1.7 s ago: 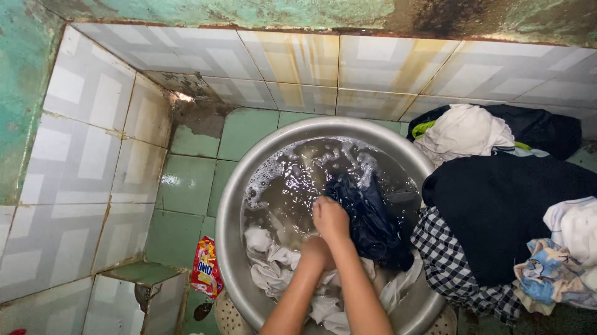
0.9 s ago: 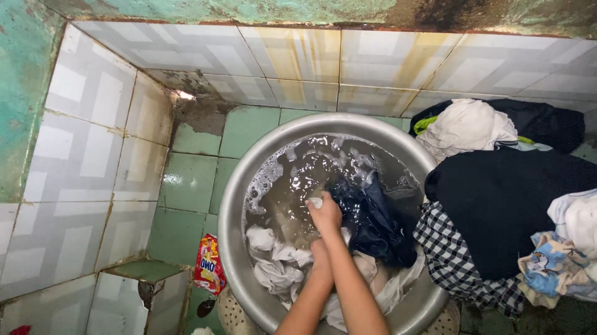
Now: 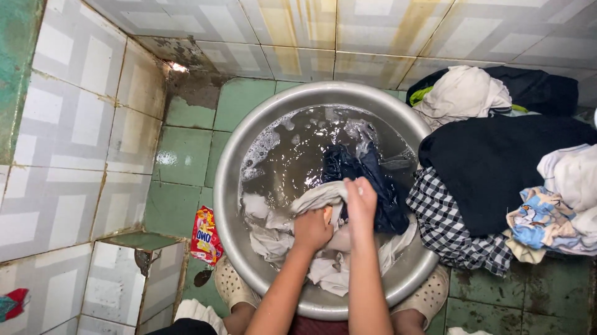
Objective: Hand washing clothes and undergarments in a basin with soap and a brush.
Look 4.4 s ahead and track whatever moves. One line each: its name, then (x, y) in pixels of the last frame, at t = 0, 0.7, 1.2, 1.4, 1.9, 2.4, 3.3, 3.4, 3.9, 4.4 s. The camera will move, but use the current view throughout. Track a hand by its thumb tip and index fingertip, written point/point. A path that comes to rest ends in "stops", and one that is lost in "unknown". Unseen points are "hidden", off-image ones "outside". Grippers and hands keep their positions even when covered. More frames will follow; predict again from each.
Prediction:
orange scrub brush: (327, 215) (300, 187) (311, 182) (354, 190) (325, 188) (313, 187) (264, 186) (265, 178) (266, 188) (320, 191)
white sock: (323, 195) (336, 193) (341, 201) (320, 189) (344, 201) (343, 202) (333, 198) (332, 197) (320, 197) (339, 203)
left hand: (329, 226)/(320, 212) (307, 183)/(276, 155) (318, 192)/(310, 174) (355, 210)/(355, 187) (333, 197)/(329, 175) (321, 197)/(325, 177) (276, 192)/(270, 174) (277, 184)/(267, 166) (277, 195)/(269, 173) (327, 203)/(318, 179)
right hand: (347, 182)/(352, 195) (350, 195)/(350, 197) (363, 196)/(350, 197) (365, 197)/(353, 198) (363, 199)/(352, 200) (366, 200)/(355, 198) (367, 200)/(355, 196) (365, 200)/(354, 196) (339, 198)/(332, 197) (354, 190)/(346, 191)

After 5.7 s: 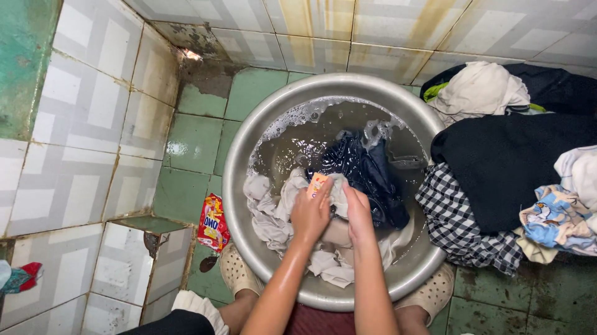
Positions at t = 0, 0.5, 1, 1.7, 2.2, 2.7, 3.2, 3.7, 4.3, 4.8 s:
orange scrub brush: (317, 189) (283, 177) (287, 178) (269, 176) (265, 182) (276, 182) (297, 185) (323, 198) (293, 186) (293, 192)
white sock: (338, 194) (328, 199) (328, 197) (325, 195) (325, 198) (329, 200) (336, 201) (340, 203) (337, 198) (339, 195)
left hand: (326, 202)/(329, 180) (289, 176)/(272, 153) (296, 184)/(294, 162) (286, 182)/(277, 162) (284, 188)/(280, 170) (285, 183)/(282, 165) (305, 192)/(308, 174) (333, 211)/(337, 193) (306, 196)/(310, 180) (304, 199)/(304, 184)
right hand: (347, 184)/(336, 187) (352, 178)/(352, 192) (360, 186)/(352, 195) (363, 189)/(352, 201) (366, 192)/(354, 199) (370, 190)/(360, 192) (372, 194)/(361, 195) (372, 192)/(361, 193) (378, 184)/(367, 187) (380, 181)/(368, 185)

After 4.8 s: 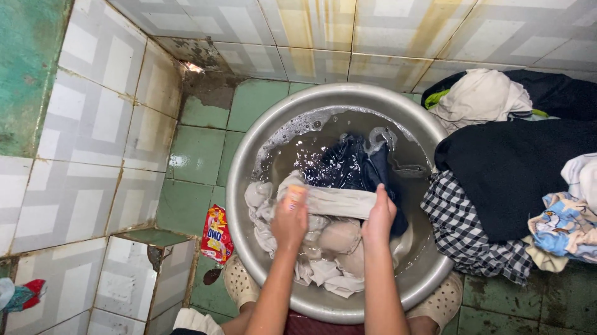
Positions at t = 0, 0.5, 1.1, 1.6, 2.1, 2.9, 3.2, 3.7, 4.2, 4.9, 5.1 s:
orange scrub brush: (294, 200) (278, 196) (331, 201) (300, 200) (277, 194) (314, 209) (340, 200) (352, 198) (333, 202) (375, 197) (325, 199)
white sock: (340, 202) (326, 202) (310, 196) (328, 205) (324, 197) (336, 197) (321, 197) (320, 204) (318, 205) (325, 200) (340, 201)
left hand: (305, 207)/(305, 192) (289, 199)/(285, 184) (323, 204)/(327, 187) (311, 205)/(310, 189) (271, 190)/(265, 172) (298, 206)/(295, 195) (293, 200)/(286, 197) (287, 205)/(286, 208) (295, 196)/(298, 198) (289, 185)/(296, 195) (287, 188)/(293, 196)
right hand: (380, 187)/(369, 191) (367, 191)/(355, 196) (353, 199)/(344, 198) (356, 197)/(348, 203) (345, 193)/(367, 177) (303, 221)/(321, 197) (326, 210)/(350, 193) (340, 208)/(351, 188) (323, 216)/(329, 196) (357, 204)/(377, 192) (317, 213)/(317, 195)

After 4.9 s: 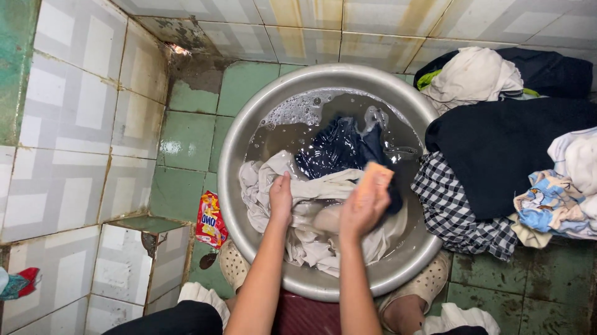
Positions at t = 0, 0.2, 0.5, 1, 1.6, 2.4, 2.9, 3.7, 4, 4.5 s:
orange scrub brush: (373, 183) (323, 187) (313, 185) (321, 188) (369, 186) (376, 183) (314, 190) (313, 195) (367, 183) (317, 190)
white sock: (323, 187) (338, 188) (337, 189) (336, 186) (325, 183) (327, 184) (337, 185) (337, 186) (325, 186) (341, 185)
right hand: (355, 190)/(375, 178) (315, 201)/(314, 182) (307, 200)/(308, 184) (308, 205)/(312, 186) (353, 192)/(368, 179) (363, 192)/(378, 177) (324, 203)/(327, 185) (322, 208)/(323, 188) (359, 193)/(369, 180) (320, 203)/(320, 186)

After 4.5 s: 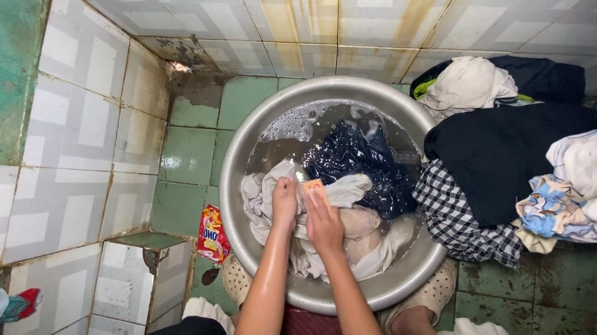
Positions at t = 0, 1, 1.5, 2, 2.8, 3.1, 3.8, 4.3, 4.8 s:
orange scrub brush: (315, 196) (381, 186) stops
white sock: (340, 191) (344, 209) (331, 209) (343, 218) (374, 205) (433, 196) outside (563, 160) (563, 160)
light grey garment: (260, 197) (260, 197) (260, 197) (260, 197) (260, 197) (260, 197) (260, 197) (260, 197) (279, 206)
left hand: (292, 178)/(296, 188) (337, 228)/(329, 223) (334, 227)/(332, 193) (343, 219)/(335, 207) (371, 215)/(384, 192) (418, 203)/(427, 172) (438, 218)/(448, 201) (326, 171)/(327, 156) (304, 213)/(286, 174)
right hand: (319, 209)/(318, 192) (367, 212)/(348, 175) (325, 195)/(331, 197) (361, 185)/(364, 208) (373, 206)/(375, 190) (440, 198)/(462, 191) (563, 188)/outside (359, 176)/(354, 160) (314, 207)/(320, 177)

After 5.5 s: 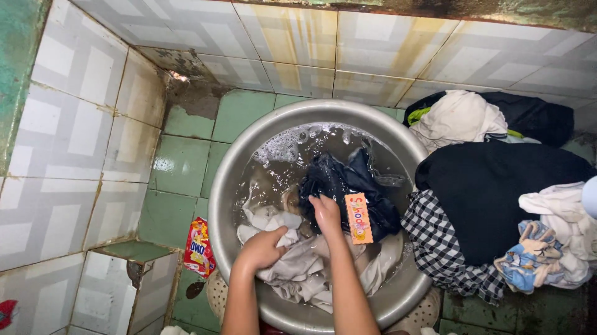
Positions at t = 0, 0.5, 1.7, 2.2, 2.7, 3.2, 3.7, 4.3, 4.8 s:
orange scrub brush: (358, 218) (358, 218) (358, 218) (358, 218) (393, 197) (366, 199) (377, 202) (352, 202) (368, 209)
dark navy garment: (347, 188) (333, 177) (329, 158) stops
light grey garment: (283, 249) (273, 239) (258, 233) stops
beige padded bra: (280, 191) (280, 191) (254, 210) (320, 207) (330, 197) (327, 197) (331, 204) (324, 206) (331, 208)
left hand: (285, 248)/(284, 228) (263, 208)/(261, 190) (218, 233)/(223, 218) (286, 205)/(287, 195) (317, 205)/(322, 198) (311, 201)/(313, 193) (311, 205)/(315, 195) (309, 206)/(315, 198) (313, 205)/(319, 195)
right hand: (311, 197)/(313, 204) (361, 199)/(353, 187) (349, 179)/(348, 174) (329, 218)/(335, 193) (377, 197)/(398, 184) (356, 201)/(373, 181) (352, 205)/(358, 192) (344, 207)/(348, 188) (367, 199)/(379, 182)

